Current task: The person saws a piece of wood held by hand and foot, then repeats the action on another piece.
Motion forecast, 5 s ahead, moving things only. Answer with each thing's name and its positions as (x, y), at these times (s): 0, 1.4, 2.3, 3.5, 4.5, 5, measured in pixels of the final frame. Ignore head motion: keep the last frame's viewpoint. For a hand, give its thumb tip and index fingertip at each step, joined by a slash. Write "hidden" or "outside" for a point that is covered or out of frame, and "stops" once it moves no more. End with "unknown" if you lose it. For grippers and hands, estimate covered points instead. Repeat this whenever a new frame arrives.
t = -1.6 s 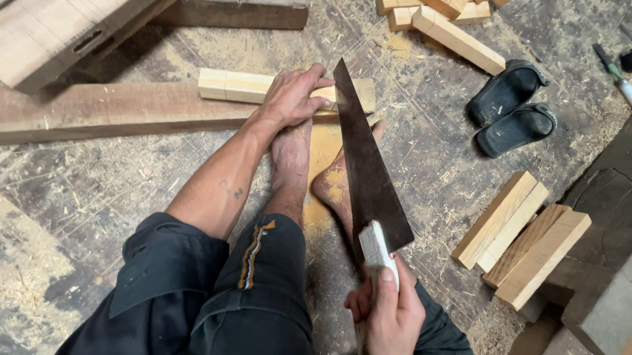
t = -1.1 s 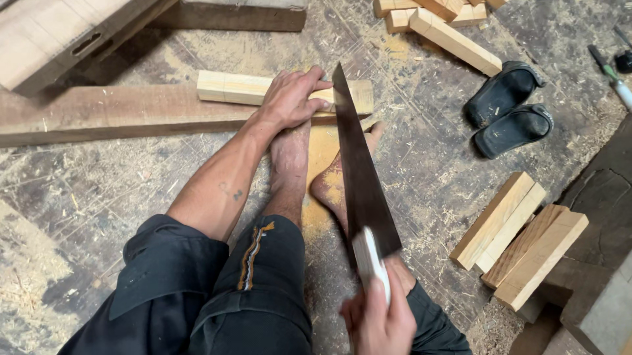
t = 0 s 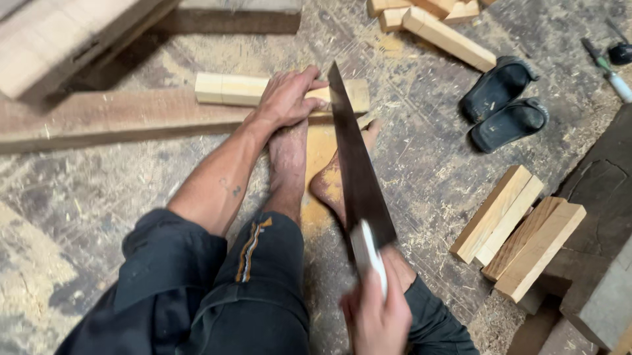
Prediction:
hand saw with white handle: (360, 187) (356, 175) (350, 129) (355, 150) (363, 183) (365, 110)
pale wood piece with marked ends: (273, 93) (274, 89) (274, 85) (277, 84) (279, 80) (288, 80)
left hand: (324, 100)/(316, 81) (322, 102)/(316, 77) (324, 99)/(317, 78) (328, 102)/(317, 91) (332, 89)/(321, 80) (340, 89)/(326, 79)
right hand: (376, 267)/(369, 249) (357, 253)/(351, 238) (354, 203)/(349, 186) (340, 230)/(333, 221) (355, 197)/(358, 179) (366, 164)/(369, 145)

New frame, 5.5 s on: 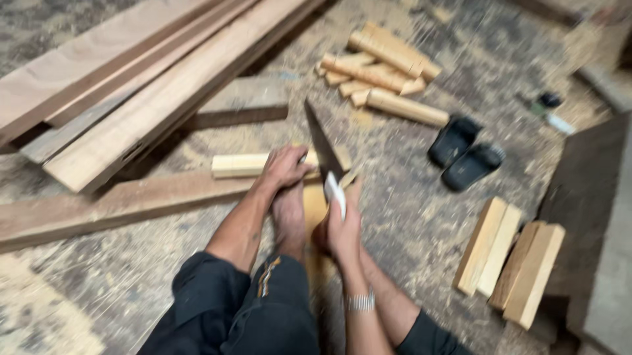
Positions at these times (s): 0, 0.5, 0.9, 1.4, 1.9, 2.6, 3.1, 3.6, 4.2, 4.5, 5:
hand saw with white handle: (326, 158) (345, 219) (349, 242) (333, 171) (330, 162) (333, 169) (333, 179) (373, 288) (418, 290) (419, 276) (424, 259)
pale wood piece with marked ends: (271, 163) (275, 167) (268, 168) (273, 164) (271, 167) (269, 171) (265, 171) (269, 171) (262, 173) (267, 170) (314, 138)
left hand: (313, 167)/(302, 158) (317, 169)/(304, 163) (314, 168)/(303, 160) (315, 165)/(303, 159) (314, 167)/(303, 163) (315, 171)/(301, 167) (312, 170)/(307, 163) (310, 169)/(301, 162) (300, 171)/(294, 157) (285, 176)/(281, 164) (309, 146)/(322, 120)
right hand: (336, 205)/(334, 201) (357, 280)/(358, 262) (357, 292)/(359, 272) (349, 230)/(348, 217) (338, 212)/(341, 199) (344, 217)/(344, 205) (343, 220)/(341, 209) outside outside (416, 291)/(388, 266) (368, 169)/(329, 153)

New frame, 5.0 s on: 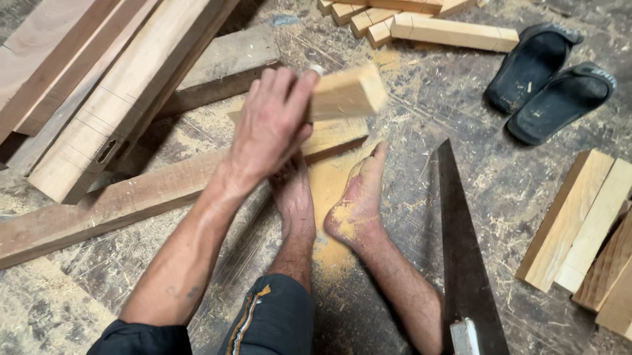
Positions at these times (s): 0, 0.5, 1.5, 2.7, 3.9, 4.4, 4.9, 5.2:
hand saw with white handle: (465, 266) (466, 263) (453, 256) (403, 225) (346, 190) (335, 172) (326, 167) (354, 219)
pale wood piece with marked ends: (308, 101) (288, 111) (239, 135) (252, 127) (255, 142) (255, 138) stops
left hand: (305, 111)/(313, 73) (355, 138)/(377, 113) (215, 136)/(224, 145) (303, 128)/(300, 94) (306, 133)/(295, 98) (305, 131)/(294, 95) (306, 132)/(295, 97) (306, 134)/(297, 99)
right hand: (385, 137)/(331, 119) (318, 156)/(319, 134) (378, 136)/(324, 121) (391, 219)/(359, 197) (377, 282)/(381, 251) (364, 259)/(363, 235) (352, 246)/(353, 223) (380, 310)/(388, 279)

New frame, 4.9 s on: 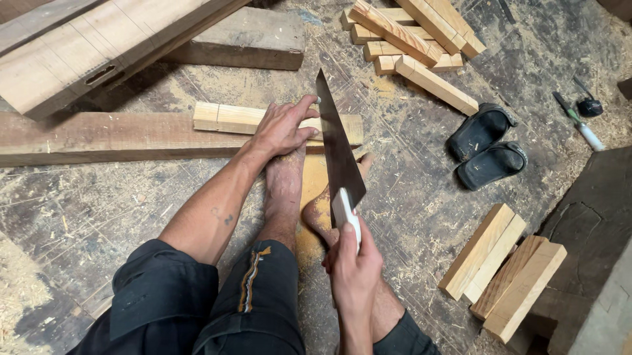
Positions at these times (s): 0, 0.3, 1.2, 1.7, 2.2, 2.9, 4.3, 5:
hand saw with white handle: (341, 166) (349, 217) (345, 165) (339, 147) (339, 156) (341, 156) (351, 237) (347, 210)
left hand: (315, 131)/(316, 98) (313, 132)/(316, 100) (314, 131)/(314, 103) (317, 132)/(316, 106) (317, 133)/(318, 109) (317, 130)/(317, 107) (317, 131)/(317, 103) (320, 128)/(311, 119)
right hand: (350, 238)/(348, 220) (362, 295)/(365, 273) (353, 238)/(347, 223) (345, 208)/(339, 197) (345, 224)/(343, 209) (347, 232)/(348, 215) (362, 325)/(365, 300) (350, 283)/(355, 263)

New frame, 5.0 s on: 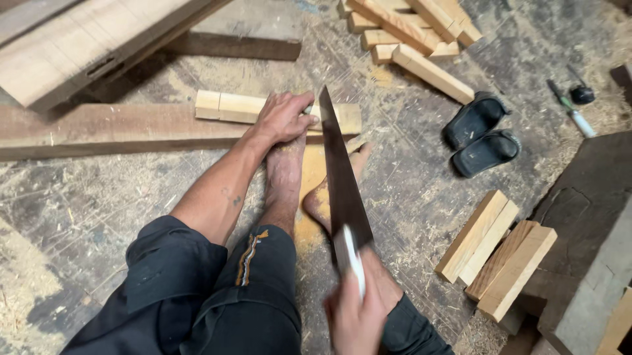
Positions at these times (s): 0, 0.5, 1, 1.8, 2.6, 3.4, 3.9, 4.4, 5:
hand saw with white handle: (346, 197) (353, 226) (351, 220) (341, 169) (332, 121) (352, 220) (342, 168) (331, 110) (334, 120)
right hand: (352, 268)/(356, 248) (362, 300)/(362, 276) (366, 300)/(364, 276) (348, 240)/(347, 223) (340, 179)/(333, 181) (361, 290)/(360, 267) (351, 242)/(348, 226) (338, 173)/(333, 165) (345, 184)/(340, 176)

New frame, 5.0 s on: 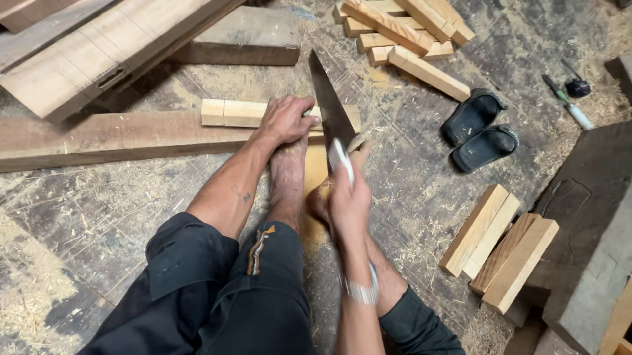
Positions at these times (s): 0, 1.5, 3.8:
hand saw with white handle: (334, 120) (354, 204) (410, 242)
pale wood piece with marked ends: (269, 115) (271, 115) (283, 108)
right hand: (345, 180)/(340, 173) (370, 267)/(364, 250) (414, 342)/(410, 323)

